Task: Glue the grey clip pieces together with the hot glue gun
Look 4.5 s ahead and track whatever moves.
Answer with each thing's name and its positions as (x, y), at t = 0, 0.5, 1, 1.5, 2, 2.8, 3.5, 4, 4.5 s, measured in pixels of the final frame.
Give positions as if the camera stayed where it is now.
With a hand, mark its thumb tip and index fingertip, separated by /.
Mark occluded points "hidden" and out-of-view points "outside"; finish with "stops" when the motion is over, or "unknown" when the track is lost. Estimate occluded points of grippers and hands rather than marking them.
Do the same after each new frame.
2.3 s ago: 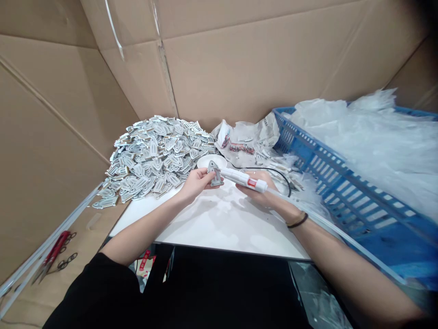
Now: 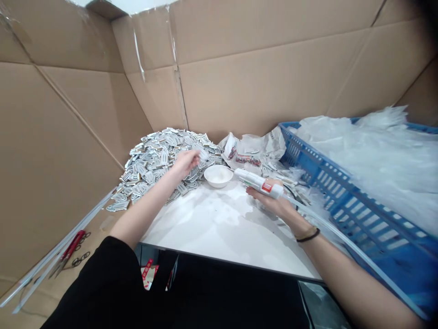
white hot glue gun: (259, 183) (258, 183) (269, 175) (280, 168) (276, 170) (274, 172) (272, 172) stops
left hand: (202, 154)/(200, 157) (176, 140)/(172, 138) (205, 146)/(204, 150) (219, 165)/(222, 163) (196, 171)/(200, 161) (173, 155)/(179, 148) (144, 193)/(140, 193) (160, 185)/(155, 181) (182, 152)/(180, 141)

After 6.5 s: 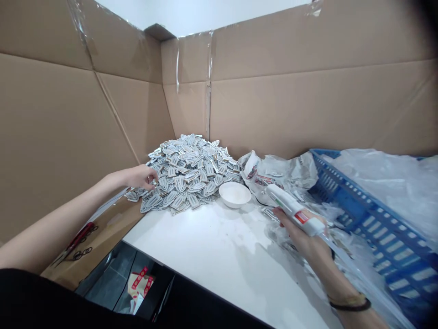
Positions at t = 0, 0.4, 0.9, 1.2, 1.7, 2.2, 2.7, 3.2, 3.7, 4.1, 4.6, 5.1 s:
white hot glue gun: (294, 209) (293, 209) (302, 205) (343, 198) (337, 199) (316, 200) (311, 201) (308, 201) (299, 199) (298, 203) (299, 199) (286, 195)
small clear plastic bag: (285, 242) (285, 242) (285, 242) (285, 242) (286, 241) (257, 227) (244, 214) (239, 236) (240, 224) (246, 226) (259, 214) (260, 219)
left hand: (155, 188)/(157, 183) (190, 173)/(192, 168) (217, 158)/(216, 156) (265, 197)/(259, 199) (285, 253)/(286, 236) (259, 211)/(251, 218) (253, 194)/(245, 202) (246, 223)/(238, 219) (245, 205)/(238, 209) (253, 203)/(246, 204) (233, 187)/(238, 193) (253, 205)/(252, 208)
right hand: (275, 207)/(284, 221) (276, 208)/(286, 223) (284, 202)/(293, 216) (316, 193)/(316, 203) (315, 192)/(313, 205) (299, 198)/(303, 208) (295, 200)/(303, 213) (293, 200)/(303, 214) (281, 200)/(282, 209) (287, 206)/(272, 209) (280, 201)/(265, 197) (266, 200)/(266, 203)

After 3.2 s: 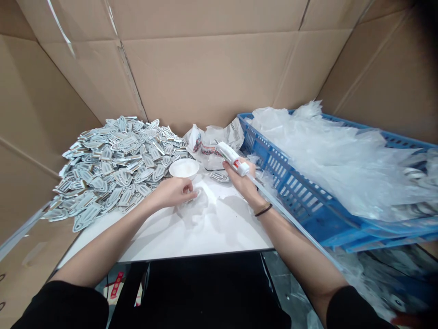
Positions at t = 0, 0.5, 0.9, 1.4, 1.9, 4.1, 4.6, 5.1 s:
white hot glue gun: (233, 159) (227, 160) (223, 163) (221, 159) (212, 159) hidden (233, 142) (222, 161)
small clear plastic bag: (194, 207) (192, 196) (193, 196) (196, 182) (200, 186) hidden (393, 130) (393, 130)
left hand: (196, 193)/(190, 193) (191, 179)/(188, 184) (193, 174)/(189, 178) (173, 166)/(181, 170) (195, 177)/(198, 179) (207, 190)/(201, 194) (204, 189)/(198, 191) (200, 193)/(191, 194)
right hand: (224, 162)/(233, 170) (215, 164)/(218, 171) (214, 167)/(208, 174) (208, 166)/(199, 166) (198, 168)/(200, 171) unknown

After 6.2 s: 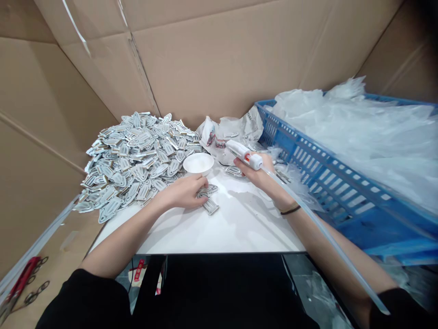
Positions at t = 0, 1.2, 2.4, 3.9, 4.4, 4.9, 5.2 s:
grey clip piece: (208, 190) (206, 185) (207, 186) (204, 187) (201, 171) (201, 176) (203, 172)
grey clip piece: (210, 206) (202, 198) stops
left hand: (205, 199)/(206, 190) (197, 165)/(197, 167) (205, 178)/(202, 179) (202, 189)/(205, 185) (205, 171)/(203, 172) (210, 177)/(204, 175) (204, 172)/(207, 173)
right hand: (234, 160)/(242, 168) (238, 163)/(240, 161) (233, 158)/(236, 163) (231, 160)/(235, 164) (230, 160)/(234, 165) stops

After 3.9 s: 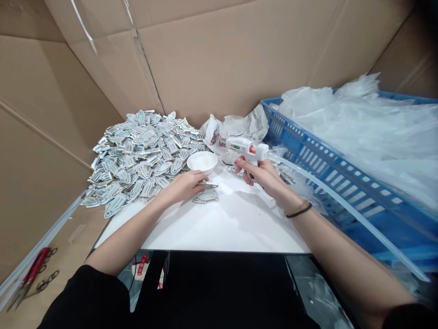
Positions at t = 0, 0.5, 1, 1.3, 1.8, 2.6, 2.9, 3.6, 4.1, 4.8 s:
white hot glue gun: (246, 150) (246, 150) (244, 151) (244, 151) (236, 162) (229, 172) stops
grey clip piece: (207, 186) (204, 170) (205, 175) (206, 171) (203, 170) stops
left hand: (205, 188)/(208, 184) (209, 170)/(206, 170) (214, 176)/(207, 174) (207, 171)/(210, 172) (210, 172)/(209, 172) (208, 172)/(208, 170) (205, 171)/(205, 168) stops
right hand: (235, 159)/(239, 163) (234, 159)/(238, 164) (232, 160)/(236, 166) (232, 161)/(236, 165) (227, 171)/(230, 180) (221, 182)/(231, 188) (222, 181)/(229, 185) (221, 181)/(228, 185) (221, 181)/(231, 186) (221, 181)/(233, 187)

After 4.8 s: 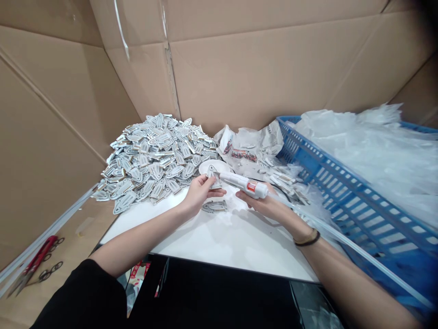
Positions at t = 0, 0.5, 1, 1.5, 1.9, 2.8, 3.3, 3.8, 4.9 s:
white hot glue gun: (244, 185) (243, 184) (247, 182) (263, 171) (265, 171) (246, 183) (247, 182) (247, 183) (250, 181)
left hand: (215, 178)/(219, 179) (218, 177)/(218, 179) (213, 179)/(216, 179) (216, 184)/(216, 185) (212, 177)/(211, 178) (219, 173)/(209, 175) stops
right hand: (235, 191)/(245, 199) (235, 192)/(245, 199) (236, 191)/(241, 196) (247, 178)/(244, 185) (248, 176)/(246, 183) (235, 191)/(240, 195) (236, 190)/(245, 200) (236, 190)/(247, 200) (237, 189)/(240, 193)

